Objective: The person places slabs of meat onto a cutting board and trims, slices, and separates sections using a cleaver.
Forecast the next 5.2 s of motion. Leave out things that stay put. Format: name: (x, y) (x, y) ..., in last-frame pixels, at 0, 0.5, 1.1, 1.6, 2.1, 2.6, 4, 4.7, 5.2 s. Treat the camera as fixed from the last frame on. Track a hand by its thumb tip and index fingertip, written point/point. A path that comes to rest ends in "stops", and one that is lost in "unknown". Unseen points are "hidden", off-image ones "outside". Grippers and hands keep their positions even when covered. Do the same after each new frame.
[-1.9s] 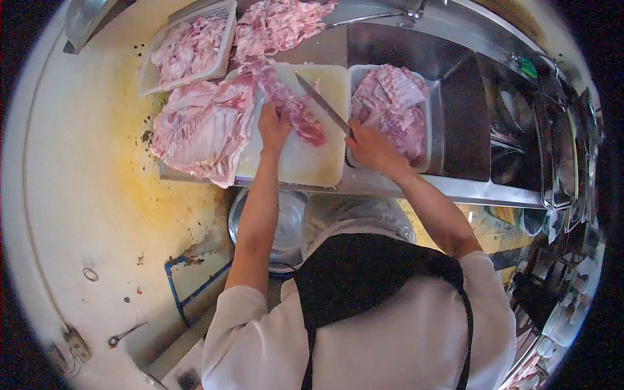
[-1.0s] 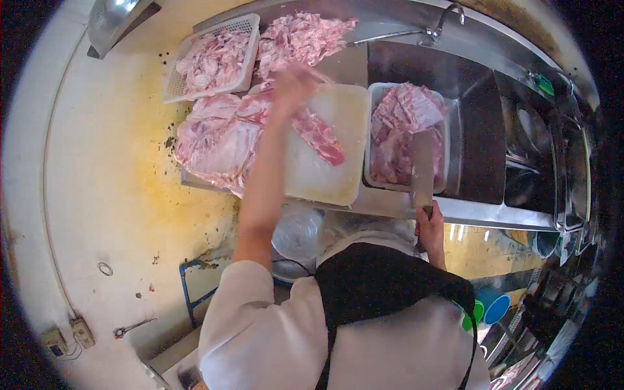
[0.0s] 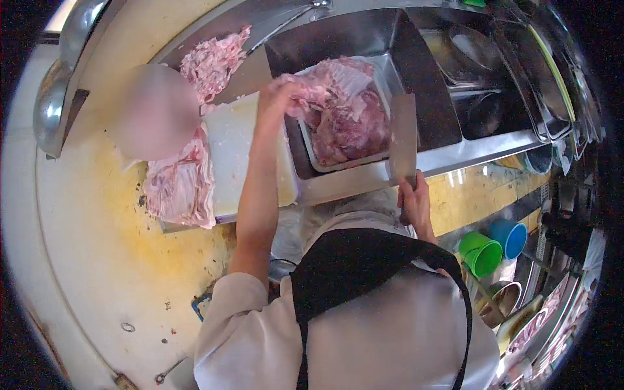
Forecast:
steel meat cleaver: (404, 144) (364, 136) (265, 164) (269, 161) (259, 155) (259, 154) (260, 222) (255, 219) (290, 161)
large pork slab with ribs and skin: (181, 183) (181, 183) (181, 183) (184, 184) (184, 183) (183, 186) (211, 181) (164, 204) (217, 156)
left hand: (297, 87)/(302, 87) (281, 142)/(278, 133) (192, 236)/(192, 233) (167, 217)/(172, 218) (171, 208)/(176, 205) (188, 210)/(192, 203) (177, 179)/(171, 174) (106, 202)/(102, 195) (246, 215)/(242, 202)
right hand: (403, 177)/(404, 178) (373, 171)/(377, 171) (290, 189)/(291, 173) (286, 192)/(293, 181) (280, 183)/(285, 170) (280, 181)/(284, 167) (286, 240)/(290, 224) (277, 233)/(275, 216) (301, 181)/(304, 178)

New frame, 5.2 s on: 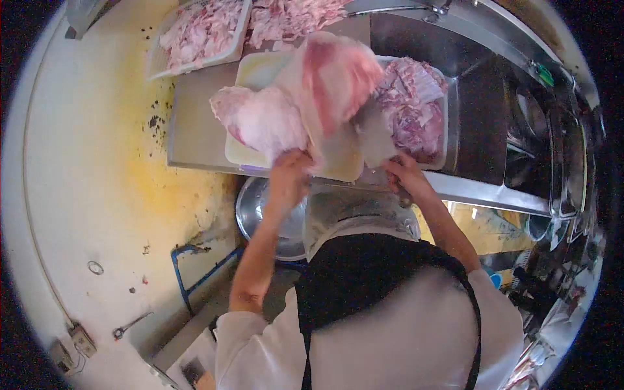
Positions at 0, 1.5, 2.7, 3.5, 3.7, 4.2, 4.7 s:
steel meat cleaver: (377, 139) (402, 116) (388, 127) (383, 137) (398, 139) (380, 149) (351, 154)
large pork slab with ribs and skin: (297, 99) (304, 124) (294, 90) (295, 91) (297, 91) (300, 88) (299, 95)
left hand: (306, 177)/(311, 162) (223, 145)/(219, 150) (218, 30)/(210, 24) (311, 138)/(310, 132) (317, 129)/(315, 126) (339, 160)/(339, 155) (337, 166)/(332, 161)
right hand: (384, 163)/(383, 162) (415, 158)/(415, 152) (395, 165)/(395, 160) (387, 181)/(390, 180) (397, 179)/(401, 177) (400, 191)/(404, 182) (380, 187)/(381, 173)

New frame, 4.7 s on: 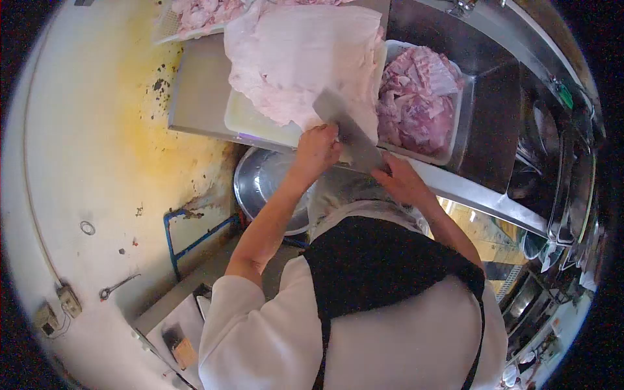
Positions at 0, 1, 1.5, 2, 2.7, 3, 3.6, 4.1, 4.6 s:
steel meat cleaver: (351, 135) (352, 158) (411, 141) (434, 142) (417, 107) (433, 109) (420, 65) (417, 60) (408, 104)
large pork slab with ribs and skin: (304, 68) (300, 68) (312, 68) (306, 68) (318, 68) (334, 71) (316, 69) (314, 68) (310, 72)
left hand: (335, 145)/(331, 139) (246, 127)/(240, 123) (355, 8)/outside (384, 65)/(382, 41) (323, 157)/(321, 125) (368, 83)/(364, 62) (370, 49)/(364, 30) (370, 49)/(362, 28) (366, 45)/(357, 26)
right hand: (377, 172)/(380, 158) (384, 194)/(389, 182) (420, 187)/(427, 180) (435, 184)/(438, 178) (433, 157)/(429, 144) (439, 143)/(434, 145) (420, 92)/(413, 92) (417, 88)/(410, 89) (415, 136)/(409, 137)

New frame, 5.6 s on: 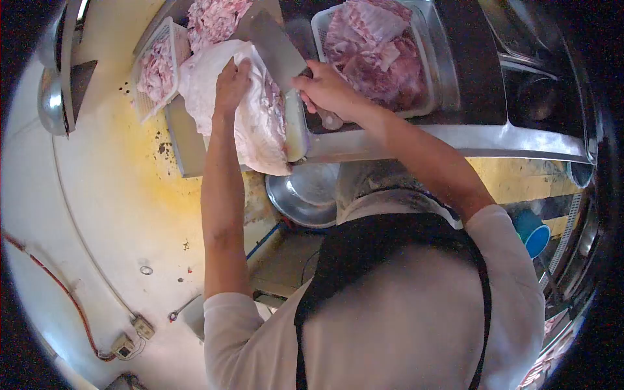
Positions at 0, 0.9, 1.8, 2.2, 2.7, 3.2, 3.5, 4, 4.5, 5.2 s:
steel meat cleaver: (281, 57) (280, 79) (277, 92) (262, 60) (259, 58) (257, 59) (260, 78) (264, 92) (290, 104) (263, 92)
left hand: (246, 61)/(246, 61) (235, 62)/(236, 64) (235, 63)/(237, 63) (231, 63)/(232, 66) (226, 67)/(226, 67) (218, 76)/(227, 67) (213, 79)/(221, 70) (215, 77)/(223, 68) (232, 85)/(234, 80) (227, 87)/(228, 79)
right hand: (291, 83)/(295, 78) (299, 110)/(304, 103) (293, 122)/(300, 117) (277, 92)/(284, 87) (270, 85)/(278, 83) (264, 80)/(271, 80) (271, 93)/(280, 95) (279, 122)/(289, 119) (313, 142)/(317, 132) (277, 121)/(284, 114)

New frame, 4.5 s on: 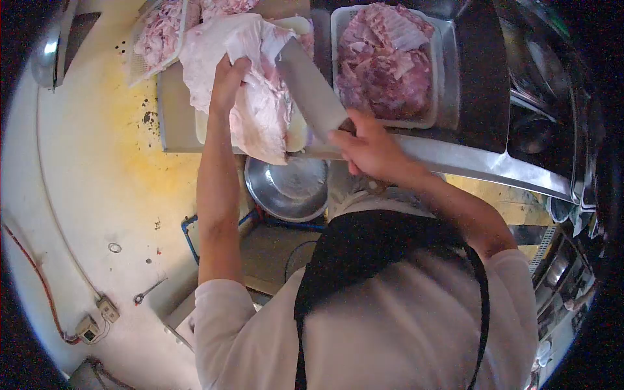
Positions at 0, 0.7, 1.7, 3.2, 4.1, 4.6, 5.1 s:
steel meat cleaver: (313, 92) (285, 73) (281, 79) (329, 112) (282, 117) (266, 107) (279, 100)
left hand: (248, 59)/(249, 55) (238, 61)/(240, 53) (228, 64)/(236, 55) (261, 98)/(246, 99) (240, 109)/(241, 99) (230, 99)/(235, 93) (238, 66)/(223, 49)
right hand: (331, 136)/(333, 126) (295, 106)/(302, 101) (292, 114)/(299, 107) (359, 156)/(360, 138) (302, 158)/(306, 143) (275, 148)/(285, 138) (285, 139)/(292, 137)

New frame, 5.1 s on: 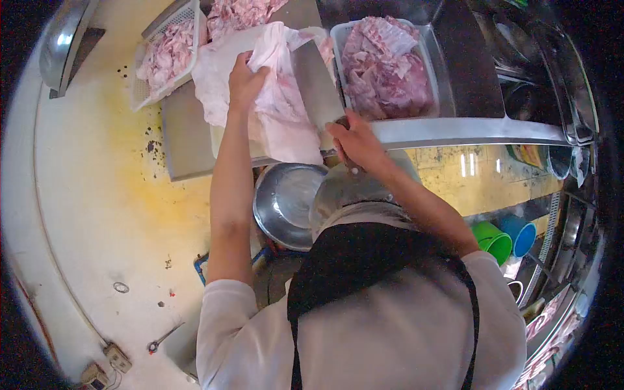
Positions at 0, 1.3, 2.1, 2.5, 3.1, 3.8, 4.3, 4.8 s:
steel meat cleaver: (319, 90) (335, 82) (301, 35) (318, 29) (304, 24) (305, 77) (346, 98) (319, 66)
left hand: (267, 67)/(249, 54) (259, 66)/(253, 54) (260, 66)/(254, 55) (261, 66)/(253, 55) (260, 63)/(254, 53) (258, 65)/(252, 54) (286, 73)/(281, 59) (286, 71)/(285, 63)
right hand: (329, 126)/(333, 126) (340, 124)/(339, 127) (304, 68)/(308, 72) (317, 55)/(321, 59) (303, 50)/(310, 54) (313, 112)/(318, 108) (364, 139)/(364, 132) (330, 100)/(333, 99)

